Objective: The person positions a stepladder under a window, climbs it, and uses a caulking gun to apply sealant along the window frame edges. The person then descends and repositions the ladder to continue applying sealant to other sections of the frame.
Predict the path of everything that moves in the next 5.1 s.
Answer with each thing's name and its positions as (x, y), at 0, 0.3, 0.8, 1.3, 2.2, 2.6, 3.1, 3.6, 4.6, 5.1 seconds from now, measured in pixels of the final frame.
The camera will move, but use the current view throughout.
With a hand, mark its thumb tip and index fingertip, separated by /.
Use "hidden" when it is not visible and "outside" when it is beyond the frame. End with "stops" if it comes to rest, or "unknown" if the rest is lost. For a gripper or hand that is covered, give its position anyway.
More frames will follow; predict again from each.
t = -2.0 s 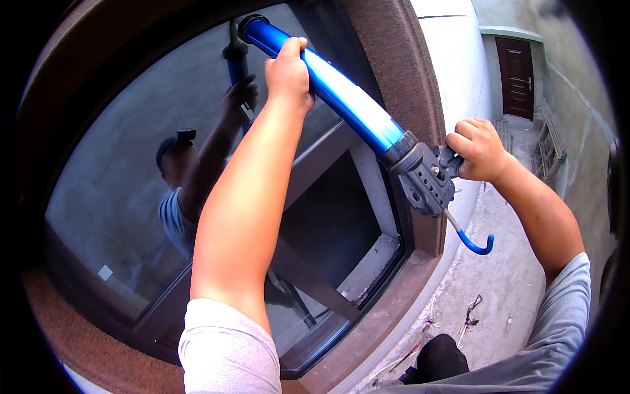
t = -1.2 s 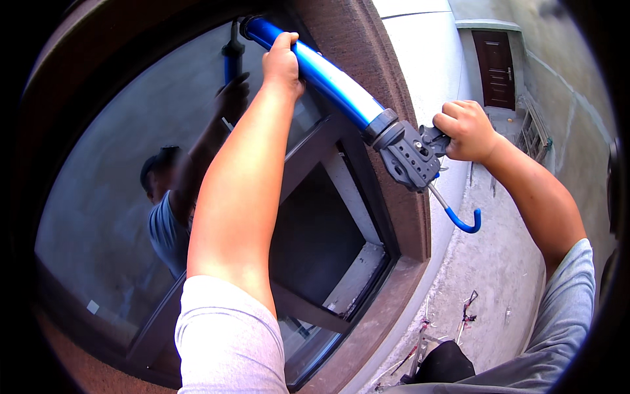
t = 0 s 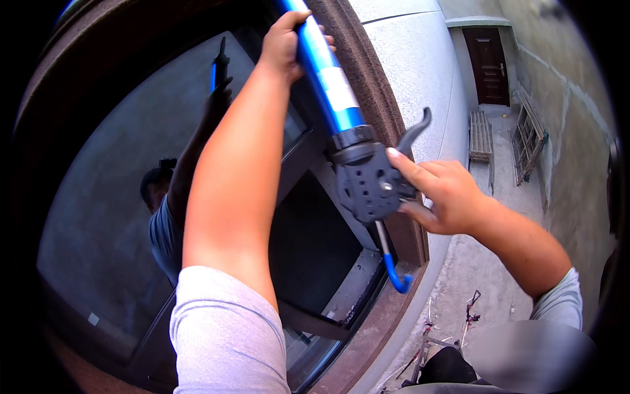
blue caulking gun: (337, 98) (407, 179) (353, 384) outside outside outside outside outside outside (134, 378)
left hand: (304, 17)/(318, 26) (317, 114)/(341, 110) outside/(316, 378) outside outside outside outside outside outside/(172, 386) (70, 348)/(79, 337)
right hand: (408, 207)/(394, 151) (469, 266)/(477, 235) (443, 368)/(440, 368) (381, 380)/(391, 380) (403, 386)/(406, 387) (400, 387)/(409, 389) (405, 385)/(412, 391) (412, 375)/(410, 383) outside outside

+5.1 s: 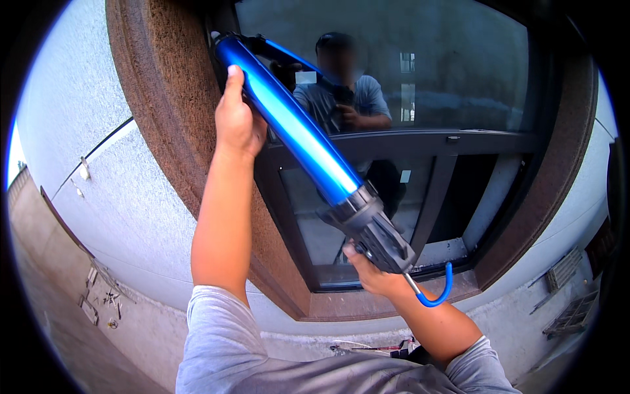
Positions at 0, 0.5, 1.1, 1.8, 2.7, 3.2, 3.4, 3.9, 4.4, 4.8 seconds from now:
blue caulking gun: (313, 153) (305, 139) (307, 160) (275, 185) (298, 203) (361, 302) (352, 308) (351, 306) (366, 313) (368, 313)
gray metal stepladder: (369, 352) (369, 352) (369, 352) (369, 352) (369, 352) (369, 352) (369, 352) (389, 362) (398, 363) (398, 364)
left hand: (232, 69)/(260, 72) (224, 62)/(258, 63) (229, 79)/(266, 79) (233, 144)/(265, 123) (251, 157)/(281, 141) (363, 313)/(367, 284) (370, 318)/(371, 296) (354, 328)/(354, 310) (360, 331)/(362, 321) (360, 332)/(363, 320)
right hand: (342, 251)/(347, 245) (344, 232)/(347, 221) (400, 239)/(392, 182) (369, 260)/(347, 226) (398, 281)/(381, 234) (422, 323)/(419, 335) (383, 341)/(380, 354) (389, 359)/(402, 365) (382, 376)/(396, 379) (382, 378)/(387, 386)

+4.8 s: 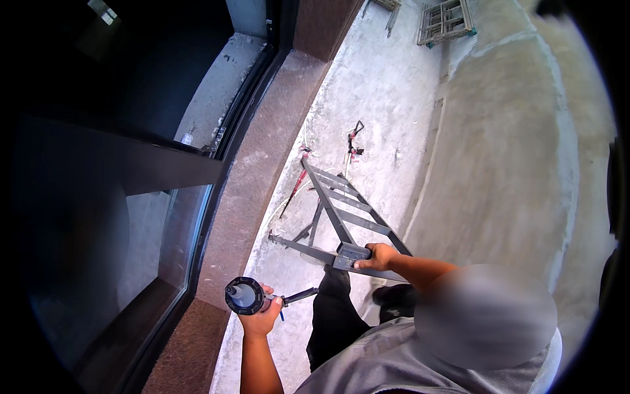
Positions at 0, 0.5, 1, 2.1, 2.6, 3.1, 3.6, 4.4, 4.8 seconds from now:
blue caulking gun: (254, 298) (254, 219) (234, 214) (236, 222) stops
gray metal stepladder: (340, 222) (346, 221) (352, 232) (399, 231) (407, 242) (369, 273) (360, 273) (353, 245) (347, 229)
left hand: (278, 300)/(259, 285) (260, 226)/(243, 219) (244, 214)/(222, 206) (323, 232)/(317, 236) (329, 230)/(317, 238) (340, 226)/(330, 224) (347, 225)/(335, 219) (305, 210)/(311, 202) (314, 222)/(310, 212)
right hand: (355, 267)/(366, 256) (352, 267)/(368, 254) (355, 263)/(372, 249) (377, 268)/(386, 251) (381, 265)/(394, 251) (386, 258)/(396, 248) (387, 264)/(403, 249) (377, 244)/(393, 232) (419, 272)/(427, 268)

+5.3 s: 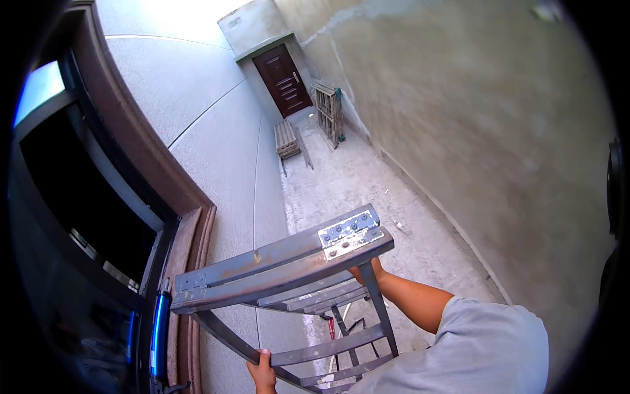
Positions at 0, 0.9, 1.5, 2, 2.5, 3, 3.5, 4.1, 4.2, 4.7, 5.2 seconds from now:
gray metal stepladder: (315, 315) (413, 216) (413, 212) stops
left hand: (266, 350)/(265, 353) (380, 234)/(379, 244) (374, 298)/(362, 299) (326, 378)/(319, 381) (260, 392)/(255, 390) outside outside outside outside outside outside
right hand: (341, 258)/(343, 248) (444, 157)/(445, 156) (476, 199)/(472, 189) (372, 279)/(369, 276) (300, 341)/(298, 336) (326, 315)/(325, 309) (343, 311)/(342, 307) (333, 314)/(334, 311) (335, 314)/(337, 311) (299, 365)/(300, 362) (187, 390)/(187, 383)

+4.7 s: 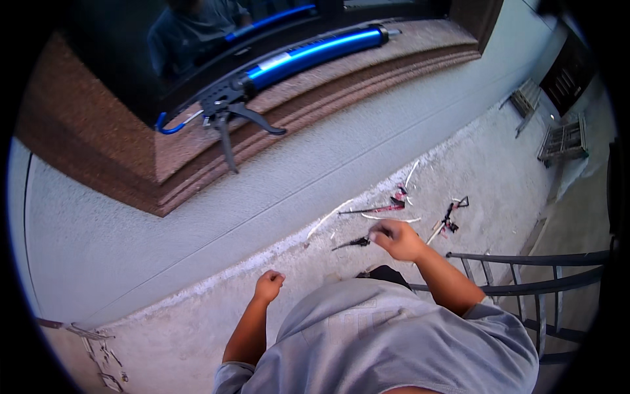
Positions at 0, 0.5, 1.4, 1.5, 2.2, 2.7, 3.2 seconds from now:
blue caulking gun: (287, 65) (287, 65) (505, 91) (474, 110) (304, 213) (293, 140) (305, 80)
left hand: (283, 276)/(281, 278) (284, 307)/(282, 309) (320, 231)/(320, 221) (350, 230)/(350, 200) (352, 199)/(316, 177) (322, 151)/(293, 123) (270, 56)/(244, 43)
right hand: (372, 235)/(373, 232) (257, 124)/(266, 116) (565, 177)/(549, 152) (563, 181)/(543, 168) (419, 186)/(412, 194) (403, 179)/(379, 196) (401, 153)/(377, 164)

